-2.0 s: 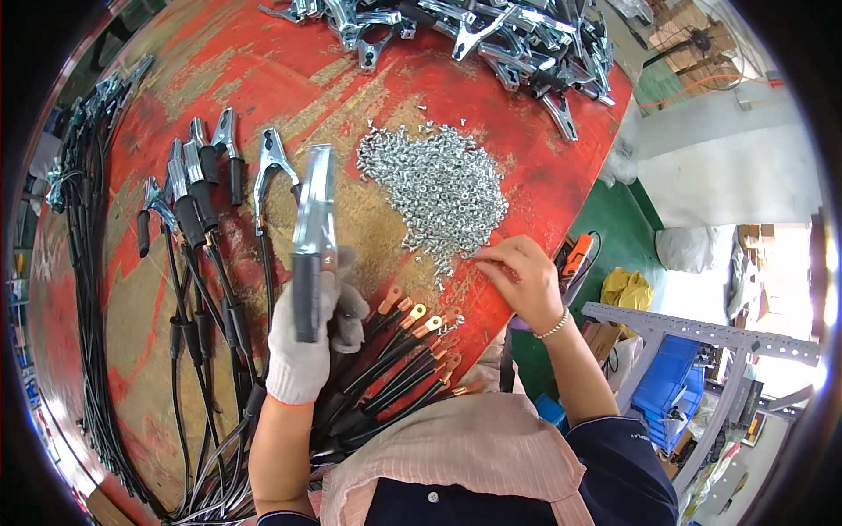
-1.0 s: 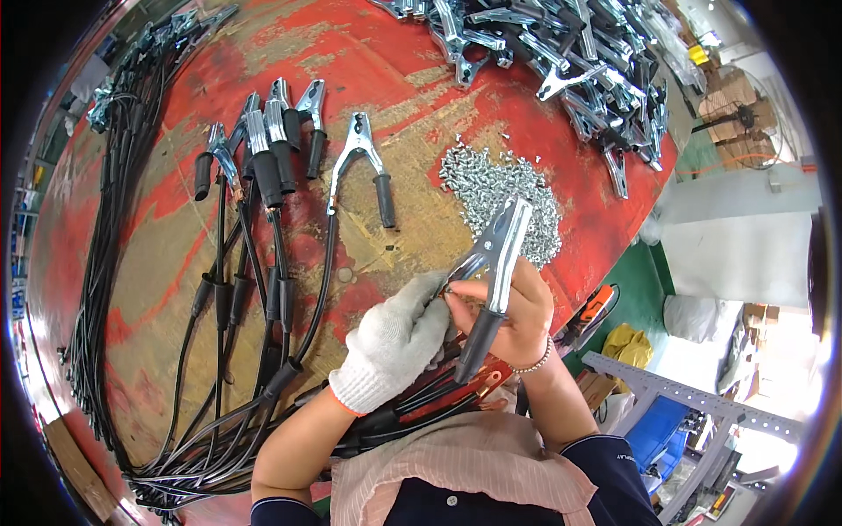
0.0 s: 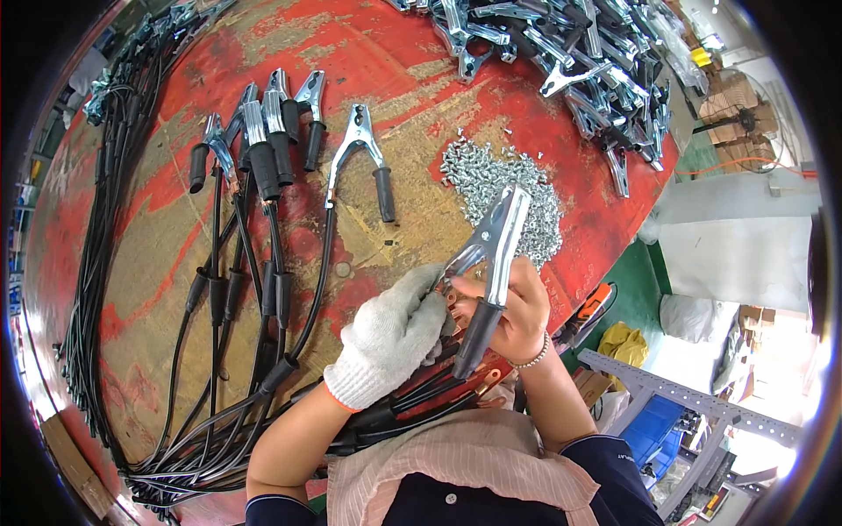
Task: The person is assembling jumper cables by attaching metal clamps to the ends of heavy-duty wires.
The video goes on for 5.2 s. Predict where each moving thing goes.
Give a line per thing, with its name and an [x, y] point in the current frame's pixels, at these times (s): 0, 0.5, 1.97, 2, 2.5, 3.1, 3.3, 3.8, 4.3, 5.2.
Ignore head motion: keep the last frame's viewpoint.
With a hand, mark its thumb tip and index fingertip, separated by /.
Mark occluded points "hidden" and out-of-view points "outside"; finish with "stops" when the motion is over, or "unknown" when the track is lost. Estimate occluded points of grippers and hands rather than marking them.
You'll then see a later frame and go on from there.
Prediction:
metal clamp with black grip and attached cable: [496, 260] [497, 266] [311, 148] stops
metal clamp with black grip: hidden hidden [588, 286] [582, 289] [571, 298] [549, 320] [548, 322] [524, 298] [492, 279] [507, 288]
black cable with copper lug: hidden hidden hidden hidden hidden [388, 387] [388, 385] [395, 365] [392, 353] [397, 362]
left hand: [436, 305]/[442, 278] [428, 308]/[438, 284] [406, 310]/[397, 300] [400, 307]/[392, 296] [409, 308]/[405, 284] [455, 327]/[440, 331] [453, 326]/[440, 330] [457, 309]/[461, 288] [448, 300]/[454, 288] [457, 307]/[459, 294]
right hand: [454, 306]/[459, 283] [464, 312]/[462, 298] [608, 303]/[601, 268] [597, 312]/[591, 274] [597, 308]/[576, 263] [559, 346]/[551, 287] [560, 345]/[553, 287] [581, 307]/[565, 240] [500, 310]/[507, 306] [508, 299]/[509, 284]

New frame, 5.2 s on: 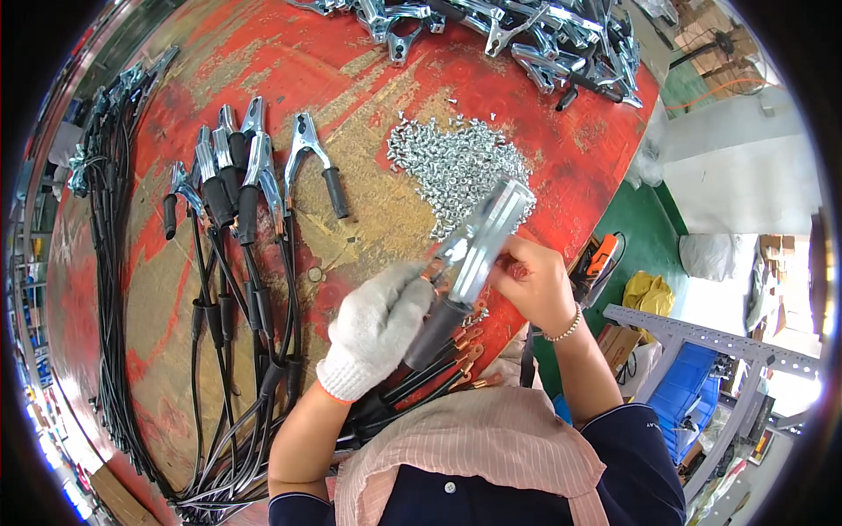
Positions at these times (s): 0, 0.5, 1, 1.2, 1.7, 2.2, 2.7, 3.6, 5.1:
metal clamp with black grip: [474, 260] [510, 282] [386, 220] [350, 207] [441, 231] [455, 230] [452, 229] [323, 160] [299, 152]
black cable with copper lug: [372, 352] [379, 360] [338, 344] [336, 342] [369, 344] [368, 350] [370, 345] [297, 337] [285, 293]
left hand: [421, 289]/[427, 275] [434, 306]/[438, 289] [379, 259]/[390, 244] [373, 246]/[381, 238] [405, 279]/[414, 254] [413, 283]/[416, 256] [410, 281]/[416, 254] [328, 248]/[294, 204] [391, 295]/[402, 301]
right hand: [484, 271]/[483, 255] [458, 272]/[460, 275] [523, 254]/[519, 239] [507, 264]/[508, 256] [452, 279]/[456, 263] [429, 270]/[427, 253] [427, 272]/[427, 253] [508, 223]/[518, 214] [565, 233]/[523, 201]

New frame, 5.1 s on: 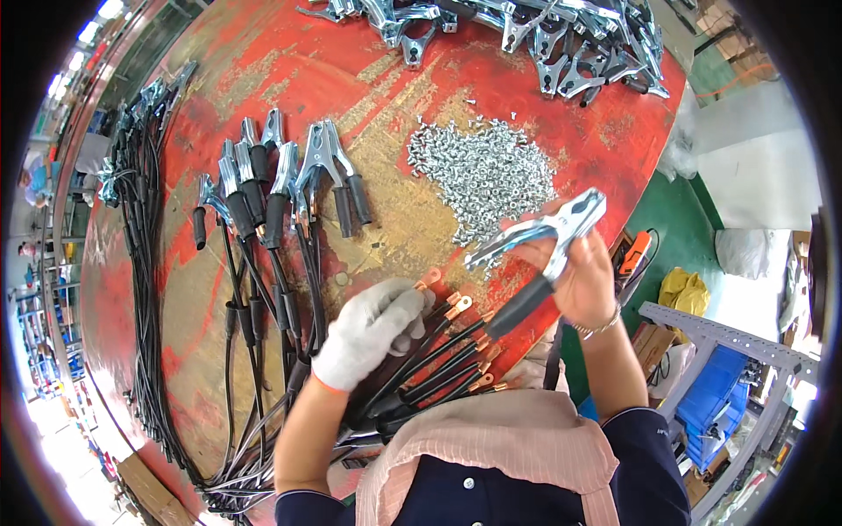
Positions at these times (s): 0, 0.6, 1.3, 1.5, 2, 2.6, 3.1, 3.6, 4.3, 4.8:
metal clamp with black grip: [550, 243] [516, 308] [426, 249] [443, 253] [494, 271] [518, 287] [520, 298] [399, 242] [476, 255] [484, 248]
black cable with copper lug: [368, 339] [395, 372] [368, 343] [374, 342] [390, 357] [400, 361] [400, 369] [364, 352] [397, 361] [398, 359]
left hand: [414, 298]/[426, 304] [445, 326]/[435, 323] [403, 281]/[417, 283] [408, 280]/[427, 283] [432, 303]/[440, 293] [443, 313]/[451, 301] [445, 319]/[446, 293] [391, 286]/[413, 270] [428, 303]/[436, 279] [427, 303]/[433, 276]
right hand: [583, 239]/[543, 204] [512, 337]/[500, 271] [500, 262]/[493, 239] [482, 263]/[479, 251] [489, 260]/[486, 244] [461, 282]/[457, 280] [490, 267]/[485, 298] [517, 266]/[514, 256] [468, 293]/[468, 280] [442, 287]/[434, 275]

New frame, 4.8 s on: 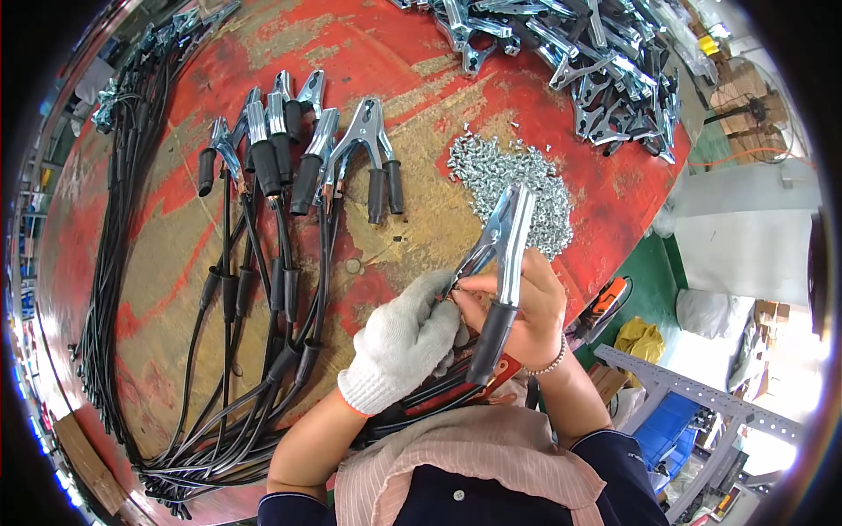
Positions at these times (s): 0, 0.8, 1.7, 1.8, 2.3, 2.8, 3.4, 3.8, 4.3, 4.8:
metal clamp with black grip: [504, 263] [500, 264] [494, 262] [494, 262] [487, 259] [467, 267] [352, 172] [373, 182] stops
metal clamp with black grip: hidden hidden hidden hidden hidden hidden hidden [659, 126] [546, 283] [529, 318]
black cable with copper lug: [397, 362] [394, 361] [392, 361] [392, 361] [388, 363] [378, 366] [311, 313] [345, 308] stops
black cable with copper lug: hidden hidden hidden hidden hidden hidden hidden [402, 346] [380, 346] [391, 373]
left hand: [447, 308]/[451, 282] [443, 310]/[448, 285] [442, 308]/[444, 284] [440, 308]/[443, 283] [435, 304]/[439, 276] [421, 302]/[430, 275] [324, 249]/[300, 245] [428, 327]/[421, 315] [431, 311]/[435, 326] [457, 329]/[438, 331]
right hand: [465, 294]/[468, 280] [459, 296]/[466, 278] [455, 291]/[464, 280] [453, 293]/[461, 279] [462, 313]/[463, 293] [457, 320]/[477, 304] [590, 144]/[580, 130] [709, 144]/[702, 129] [595, 264]/[580, 246] [582, 303]/[568, 275]

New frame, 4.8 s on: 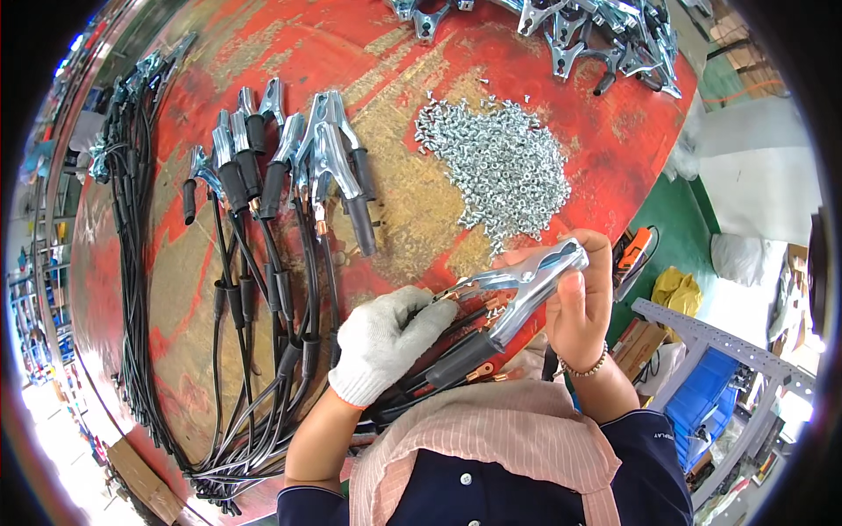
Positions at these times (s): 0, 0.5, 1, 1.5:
metal clamp with black grip: [517, 292] [503, 273] [489, 260] [529, 282]
black cable with copper lug: [385, 359] [391, 345] [385, 339] [396, 356]
left hand: [446, 309]/[433, 311] [435, 289]/[441, 273] [434, 283]/[441, 271] [451, 303]/[456, 287]
right hand: [574, 271]/[560, 238] [555, 245]/[563, 198] [500, 259]/[507, 256] [478, 281]/[467, 269]

